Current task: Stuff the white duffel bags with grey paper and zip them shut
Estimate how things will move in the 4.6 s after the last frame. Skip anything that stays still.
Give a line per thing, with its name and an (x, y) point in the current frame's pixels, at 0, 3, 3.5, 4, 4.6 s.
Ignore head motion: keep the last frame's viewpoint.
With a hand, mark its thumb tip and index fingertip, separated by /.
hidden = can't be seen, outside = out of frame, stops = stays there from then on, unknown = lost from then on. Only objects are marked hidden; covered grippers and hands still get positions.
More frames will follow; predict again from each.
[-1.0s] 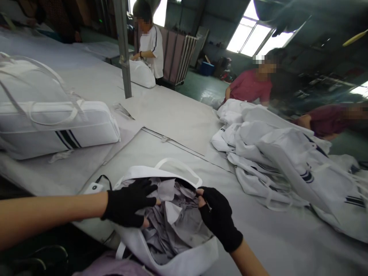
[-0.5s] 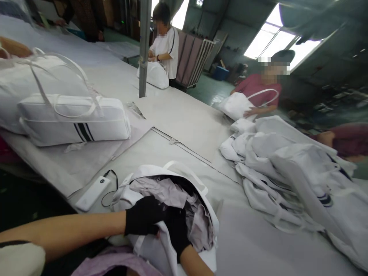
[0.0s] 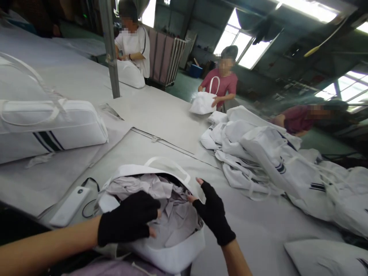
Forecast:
white duffel bag: (154, 215) (147, 210) (144, 208) (143, 207) (146, 206)
crumpled grey paper: (164, 207) (138, 219) (137, 218) (136, 219) (139, 217)
left hand: (160, 215)/(164, 199) (172, 215)/(186, 208) (171, 214)/(186, 208) (172, 214)/(186, 209) (170, 209)/(185, 204)
right hand: (189, 199)/(193, 184) (208, 204)/(198, 204) (200, 202)/(198, 202) (201, 204)/(195, 199) (202, 208)/(198, 209)

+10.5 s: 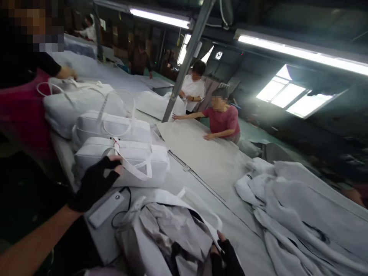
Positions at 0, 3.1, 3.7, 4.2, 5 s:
white duffel bag: (170, 234) (170, 228) (172, 247) (172, 239) (168, 237)
crumpled grey paper: (170, 234) (168, 228) (180, 236) (182, 234) (178, 231)
white duffel bag with red tag: (122, 163) (116, 156) stops
left hand: (123, 165)/(123, 157) (145, 201)/(151, 199) (151, 225)/(155, 224) (143, 225)/(146, 225) (144, 218)/(142, 218)

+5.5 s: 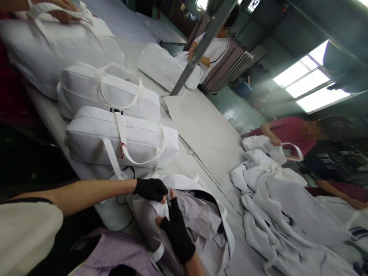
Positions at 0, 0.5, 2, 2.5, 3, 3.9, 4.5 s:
white duffel bag: (184, 224) (185, 219) (193, 250) (203, 270) (208, 265) (202, 257) (203, 268)
crumpled grey paper: (195, 221) (196, 215) (200, 242) (206, 258) (213, 247) (206, 243) (206, 250)
right hand: (161, 219)/(171, 192) (158, 220)/(166, 190) outside outside (236, 265)/(231, 268) (229, 258)/(225, 260) (238, 265)/(232, 268)

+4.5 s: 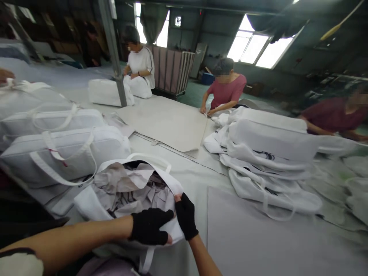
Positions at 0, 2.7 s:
white duffel bag: (132, 205) (123, 195)
crumpled grey paper: (133, 192) (123, 221)
left hand: (169, 240)/(176, 215) (129, 190)/(138, 180)
right hand: (178, 196)/(178, 203) (158, 181)/(157, 178)

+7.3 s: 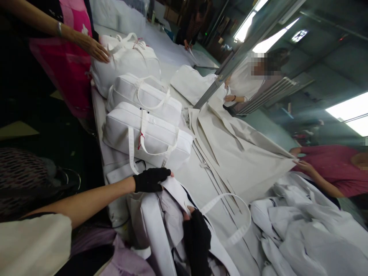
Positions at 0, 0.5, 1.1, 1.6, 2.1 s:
white duffel bag: (181, 230) (187, 265) (170, 248) outside (176, 261)
crumpled grey paper: (174, 226) (197, 272) (180, 262) outside outside
left hand: (162, 187)/(171, 176) (190, 231)/(202, 216) outside outside/(240, 271) (195, 250)/(202, 259)
right hand: (187, 215)/(189, 206) outside outside outside outside

